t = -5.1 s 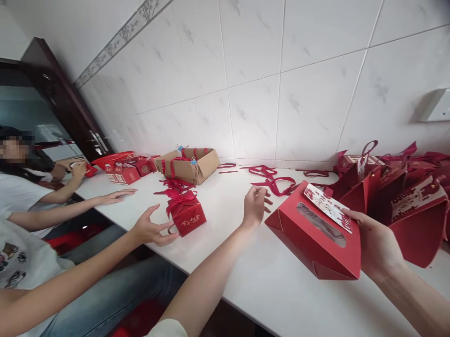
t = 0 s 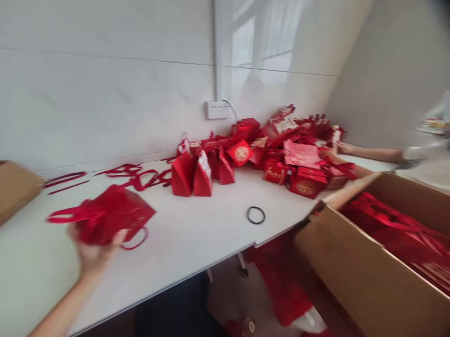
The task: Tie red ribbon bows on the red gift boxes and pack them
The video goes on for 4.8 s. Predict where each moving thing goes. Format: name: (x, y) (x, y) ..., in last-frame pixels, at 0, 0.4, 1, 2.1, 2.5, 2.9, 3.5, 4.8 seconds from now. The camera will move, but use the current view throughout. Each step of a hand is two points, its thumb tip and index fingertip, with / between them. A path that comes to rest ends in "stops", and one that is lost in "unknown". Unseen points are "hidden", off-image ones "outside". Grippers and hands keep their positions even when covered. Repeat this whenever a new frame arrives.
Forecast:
small red gift box with satin bow and cord handle: (112, 217) (152, 240) (162, 247) (154, 236) (157, 209) (149, 206) (146, 206) (159, 214)
left hand: (143, 217)/(121, 201) (168, 260)/(119, 243) (133, 211)/(147, 208) (115, 259)/(142, 205) (145, 234)/(136, 198) (140, 228)/(120, 194) (138, 229)/(111, 198) (129, 207)/(135, 215)

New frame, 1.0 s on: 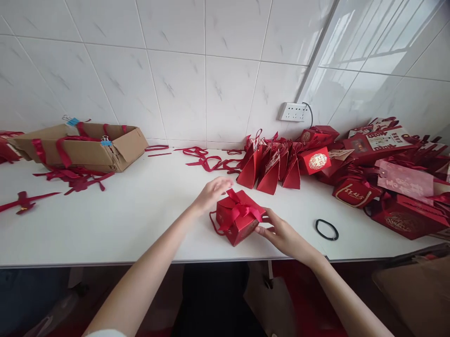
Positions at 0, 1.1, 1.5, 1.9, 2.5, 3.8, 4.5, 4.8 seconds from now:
small red gift box with satin bow and cord handle: (238, 218) (231, 207) (231, 186) (226, 181) (226, 180) (232, 191) (226, 196) (228, 203)
left hand: (229, 180)/(232, 182) (215, 212)/(222, 179) (223, 203)/(221, 171) (219, 196)/(213, 164) (219, 196)/(211, 165) (212, 177)/(213, 185) (216, 174)/(208, 182) (220, 174)/(212, 183)
right hand: (256, 222)/(253, 214) (242, 184)/(250, 204) (248, 173)/(244, 182) (242, 182)/(235, 184) (244, 182)/(237, 181) (246, 175)/(249, 182) (244, 194)/(246, 199) (243, 212)/(242, 215)

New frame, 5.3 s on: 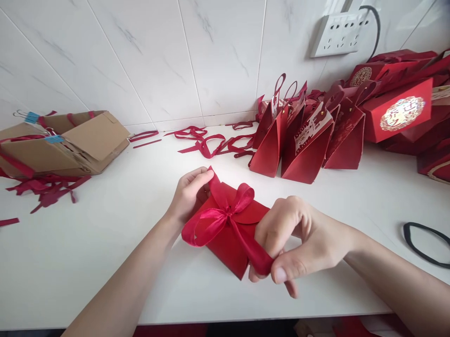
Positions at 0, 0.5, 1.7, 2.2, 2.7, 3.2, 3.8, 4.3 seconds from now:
small red gift box with satin bow and cord handle: (231, 227) (232, 229) (231, 210) (236, 246) (237, 255) (238, 264) (225, 278) (232, 330)
left hand: (217, 171)/(208, 189) (216, 171)/(206, 188) (116, 164)/(112, 166) (218, 237)/(185, 240) (211, 237)/(200, 240) (219, 250)/(204, 251) (188, 251)/(170, 261) (201, 270)/(177, 285)
right hand: (272, 283)/(258, 287) (275, 284)/(265, 290) (437, 100)/(409, 159) (251, 241)/(279, 229) (251, 255)/(268, 239) (254, 260)/(274, 243) (265, 276)/(288, 274) (210, 306)/(222, 319)

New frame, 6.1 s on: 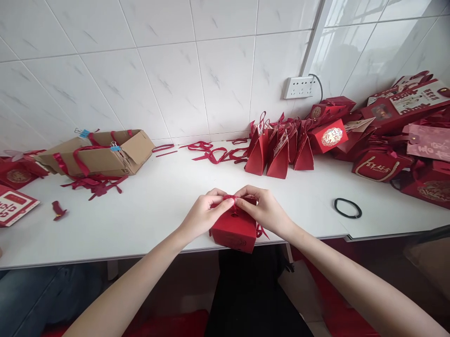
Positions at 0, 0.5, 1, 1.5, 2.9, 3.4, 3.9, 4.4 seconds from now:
small red gift box with satin bow and cord handle: (235, 227) (234, 226) (235, 226) (237, 220) (238, 217) (240, 219) (239, 223) (240, 224)
left hand: (235, 200)/(235, 213) (232, 195)/(232, 211) (230, 195)/(234, 213) (228, 195)/(232, 210) (221, 197)/(222, 215) (229, 202)/(224, 209) (223, 225)/(223, 230) (221, 218)/(224, 225)
right hand: (235, 199)/(233, 204) (245, 197)/(239, 196) (240, 207)/(235, 211) (247, 200)/(242, 207) (259, 210)/(261, 217) (252, 221)/(255, 220) (268, 231)/(256, 233) (272, 229)/(264, 234)

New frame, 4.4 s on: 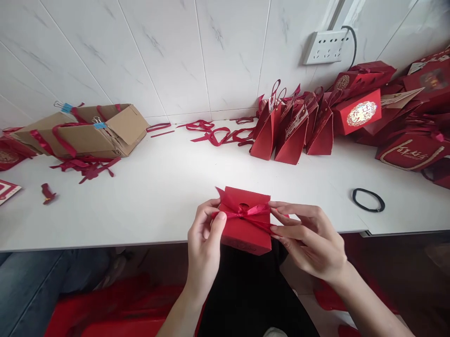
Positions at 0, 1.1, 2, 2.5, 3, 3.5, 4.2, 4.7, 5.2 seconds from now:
small red gift box with satin bow and cord handle: (245, 221) (256, 213) (263, 218) (267, 213) (267, 214) (272, 204) stops
left hand: (221, 212)/(224, 218) (234, 166)/(237, 169) (251, 198)/(272, 199) (264, 209)/(272, 198) (263, 197)/(273, 195) (278, 194)/(276, 167) (252, 196)/(251, 187) (249, 189)/(250, 181) (249, 181)/(246, 199)
right hand: (282, 227)/(274, 235) (304, 215)/(295, 220) (296, 215)/(289, 217) (318, 230)/(315, 239) (276, 229)/(282, 247) (316, 193)/(314, 195) (292, 181)/(303, 206) (292, 182)/(301, 207) (291, 183)/(298, 206)

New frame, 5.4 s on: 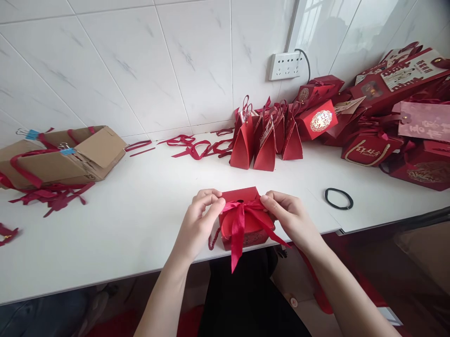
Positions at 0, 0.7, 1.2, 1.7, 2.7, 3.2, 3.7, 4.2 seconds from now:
left hand: (221, 199)/(218, 216) (212, 204)/(212, 220) (233, 204)/(224, 186) (235, 206)/(228, 190) (232, 203)/(228, 191) (241, 205)/(232, 193) (213, 209)/(207, 204) (214, 206)/(217, 205)
right hand: (260, 194)/(273, 216) (262, 196)/(273, 218) (263, 217)/(285, 246) (256, 232)/(267, 263) (223, 258)/(223, 277) (227, 255)/(228, 275) (278, 247)/(278, 205) (251, 240)/(256, 180)

